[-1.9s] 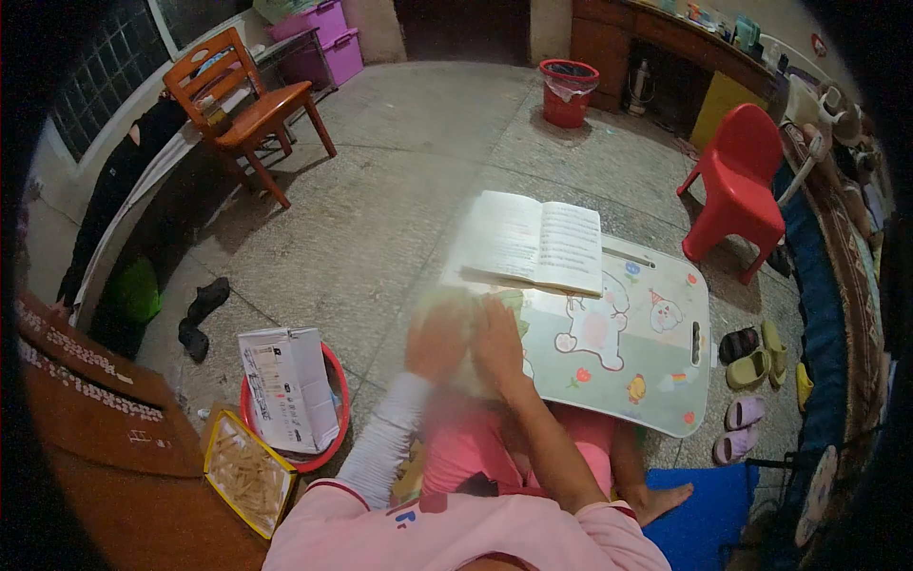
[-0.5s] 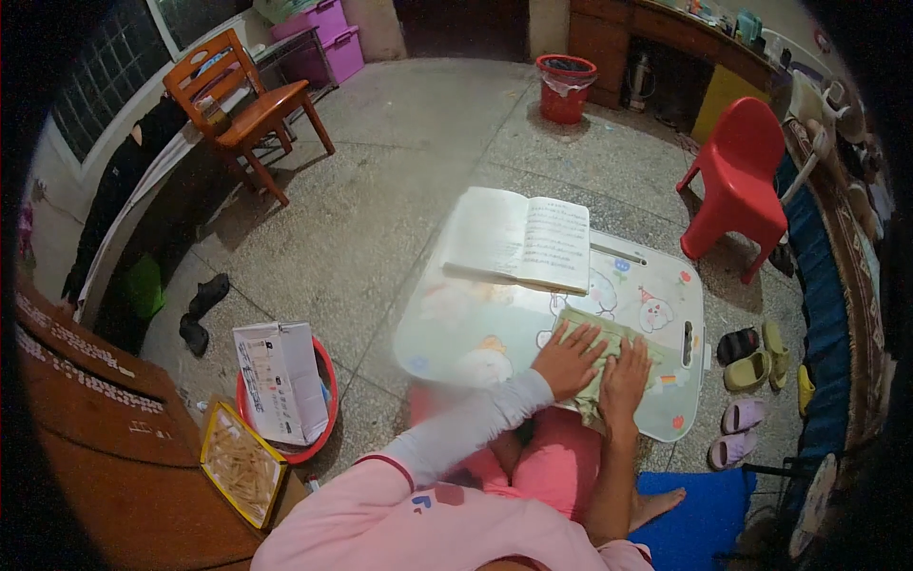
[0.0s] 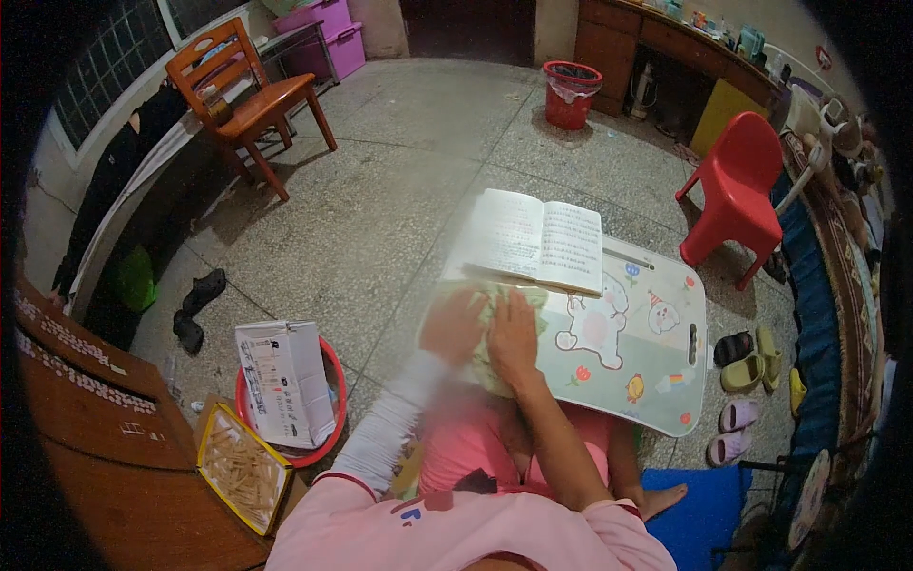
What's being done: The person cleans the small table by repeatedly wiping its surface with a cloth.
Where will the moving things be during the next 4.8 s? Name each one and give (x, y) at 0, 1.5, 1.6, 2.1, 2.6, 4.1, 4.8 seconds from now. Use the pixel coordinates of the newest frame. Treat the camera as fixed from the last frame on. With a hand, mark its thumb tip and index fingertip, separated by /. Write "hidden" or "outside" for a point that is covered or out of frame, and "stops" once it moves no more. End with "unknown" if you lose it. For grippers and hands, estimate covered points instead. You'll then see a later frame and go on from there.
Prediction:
light green cleaning cloth: (488, 328) (643, 374) (633, 367) (529, 342) (480, 342) (643, 373) (654, 379)
left hand: (481, 327)/(486, 301) (639, 384)/(649, 352) (631, 378)/(640, 347) (525, 348)/(529, 316) (477, 354)/(472, 321) (640, 389)/(650, 356) (654, 397)/(666, 366)
right hand: (496, 319)/(503, 298) (649, 381)/(667, 358) (641, 375)/(658, 356) (533, 344)/(544, 324) (488, 344)/(490, 319) (654, 385)/(667, 363) (669, 383)/(682, 369)

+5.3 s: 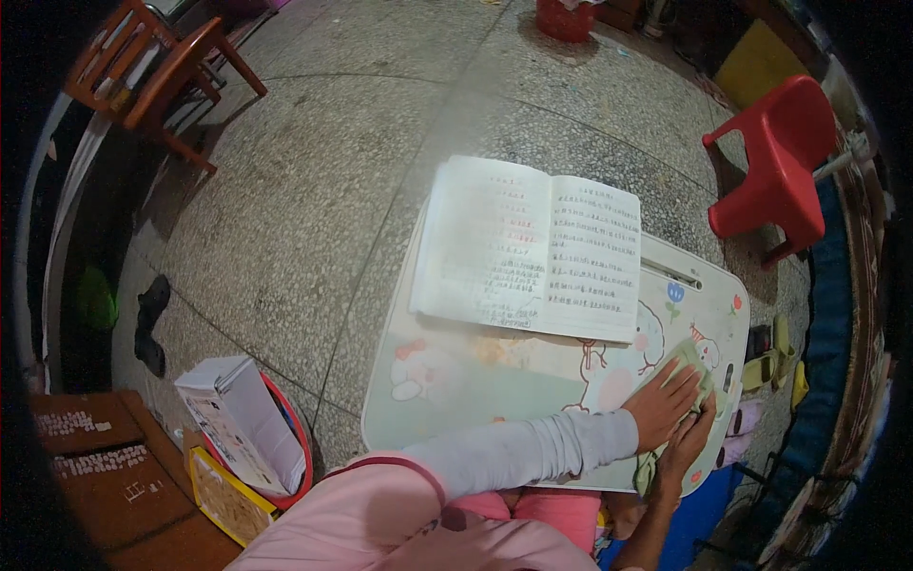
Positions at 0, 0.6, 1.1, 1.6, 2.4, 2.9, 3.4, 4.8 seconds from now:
light green cleaning cloth: (679, 401) (691, 364) (697, 335) (697, 329) (692, 326) (687, 324) (672, 319) (476, 385)
left hand: (678, 424)/(696, 388) (696, 381)/(705, 344) (703, 348)/(705, 313) unknown
right hand: (696, 411)/(711, 391) (710, 367)/(719, 345) (712, 329)/(720, 306) (711, 319)/(717, 295) (708, 319)/(716, 293) (703, 319)/(711, 293) (689, 316)/(694, 293) (489, 391)/(485, 356)

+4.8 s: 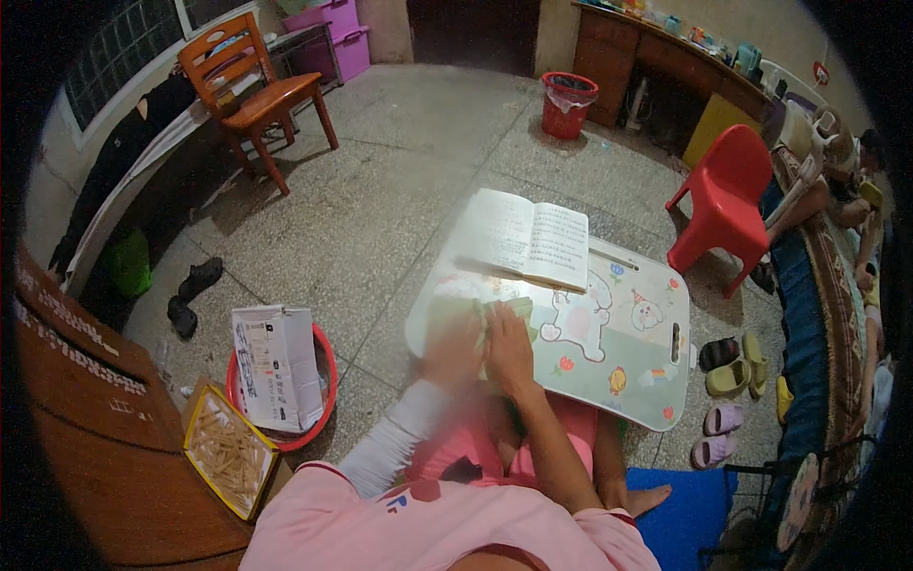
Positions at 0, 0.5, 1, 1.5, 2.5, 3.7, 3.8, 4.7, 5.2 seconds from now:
light green cleaning cloth: (482, 337) (482, 339) (485, 337) (487, 335) (501, 355) (502, 337) (502, 337) (499, 339) (508, 357)
left hand: (481, 354)/(478, 318) (482, 352)/(477, 318) (481, 345)/(477, 312) (483, 339)/(481, 304) (490, 365)/(489, 332) (496, 331)/(493, 303) (497, 330)/(494, 303) (496, 334)/(491, 304) (500, 373)/(498, 340)
right hand: (491, 336)/(490, 309) (490, 342)/(492, 315) (492, 334)/(495, 309) (492, 333)/(496, 308) (507, 368)/(517, 340) (507, 331)/(516, 306) (510, 331)/(519, 315) (505, 334)/(511, 310) (517, 370)/(525, 342)

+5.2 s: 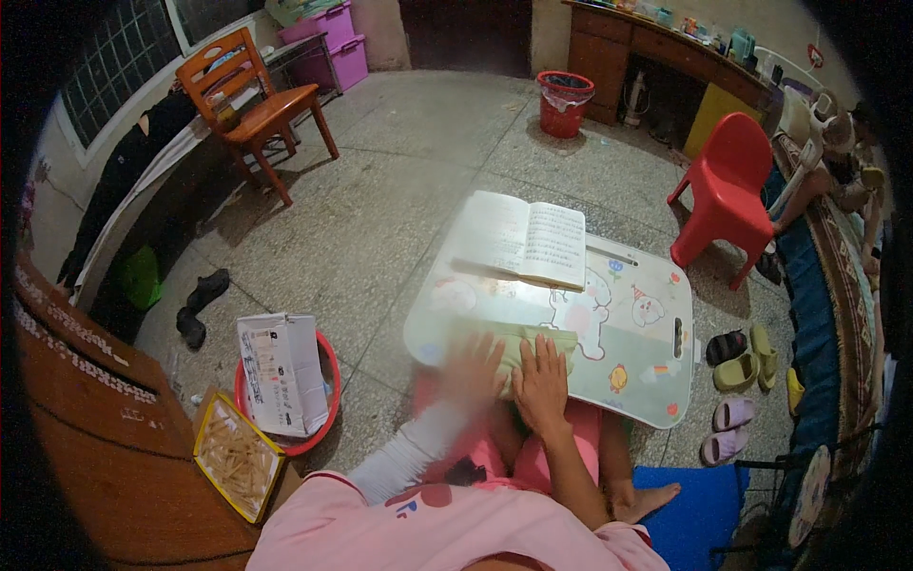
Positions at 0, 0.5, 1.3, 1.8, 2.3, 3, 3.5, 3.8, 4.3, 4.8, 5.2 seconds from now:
light green cleaning cloth: (509, 358) (504, 349) (492, 332) (491, 331) (490, 346) (609, 377) (600, 368) (551, 348) (457, 324) (488, 359) (586, 385)
left hand: (501, 374)/(498, 341) (498, 357)/(495, 327) (489, 326)/(489, 295) (487, 321)/(489, 289) (486, 348)/(485, 316) (603, 385)/(608, 353) (599, 370)/(602, 340) (549, 344)/(552, 314) (456, 318)/(452, 287) (498, 370)/(488, 334) (581, 392)/(586, 356)
right hand: (518, 371)/(525, 343) (511, 359)/(520, 329) (497, 332)/(507, 302) (495, 328)/(506, 300) (500, 349)/(500, 327) (618, 385)/(621, 362) (605, 373)/(621, 348) (558, 344)/(573, 320) (463, 321)/(465, 301) (500, 365)/(493, 349) (600, 388)/(599, 372)

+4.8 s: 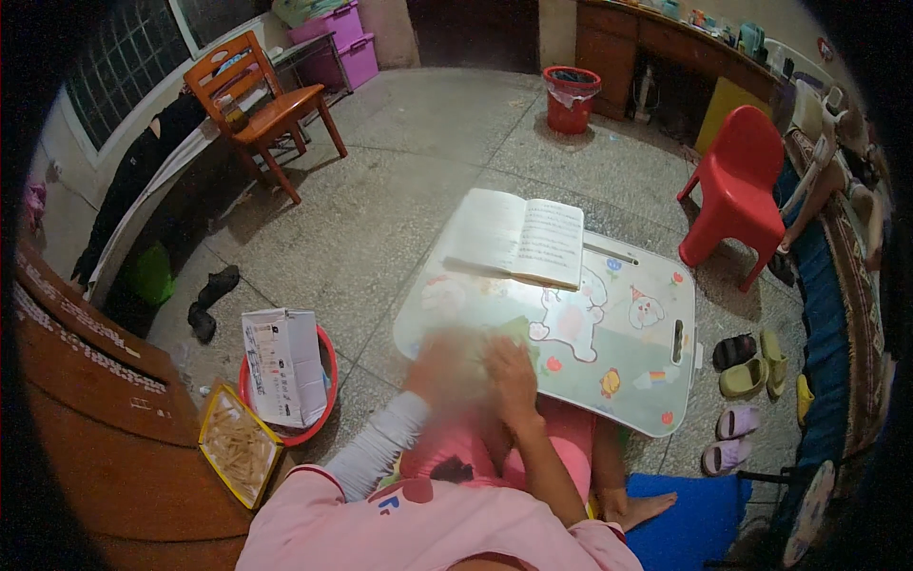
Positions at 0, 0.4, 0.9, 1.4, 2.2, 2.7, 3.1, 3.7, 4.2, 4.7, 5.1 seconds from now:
light green cleaning cloth: (478, 357) (579, 387) (620, 383) (551, 349) (448, 340) (555, 369) (624, 388) (605, 362) (493, 332) (450, 335) (499, 353)
left hand: (487, 369)/(479, 332) (573, 393)/(579, 356) (618, 385)/(628, 353) (550, 342)/(553, 315) (443, 338)/(431, 305) (552, 372)/(551, 336) (619, 394)/(629, 359) (606, 366)/(612, 338) (491, 319)/(496, 293) (448, 333)/(441, 301) (490, 356)/(487, 333)
right hand: (490, 364)/(483, 348) (594, 390)/(593, 373) (633, 386)/(643, 364) (559, 346)/(575, 322) (460, 341)/(464, 319) (568, 378)/(575, 355) (634, 398)/(643, 378) (616, 366)/(631, 347) (497, 325)/(510, 303) (455, 336)/(460, 310) (501, 362)/(515, 333)

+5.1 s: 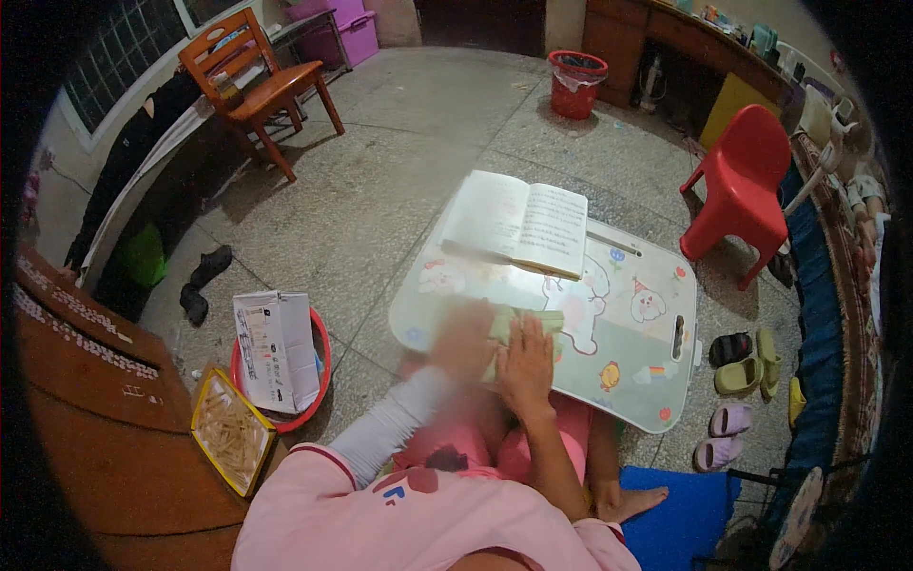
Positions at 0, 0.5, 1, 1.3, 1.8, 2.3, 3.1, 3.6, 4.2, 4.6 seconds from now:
light green cleaning cloth: (499, 341) (600, 371) (614, 359) (592, 351) (489, 324) (448, 322) (612, 374) (601, 349) (491, 317) (461, 308)
left hand: (490, 343)/(488, 319) (598, 371)/(603, 337) (617, 354)/(625, 324) (595, 349)/(603, 319) (488, 312)/(490, 281) (440, 323)/(438, 288) (612, 380)/(620, 347) (605, 346)/(610, 316) (489, 302)/(492, 278) (455, 300)/(457, 269)
right hand: (501, 350)/(517, 321) (604, 379)/(624, 357) (622, 361)/(640, 340) (598, 354)/(620, 332) (489, 318)/(506, 291) (450, 327)/(458, 296) (616, 385)/(638, 363) (609, 349)/(630, 327) (497, 308)/(514, 283) (463, 302)/(482, 277)

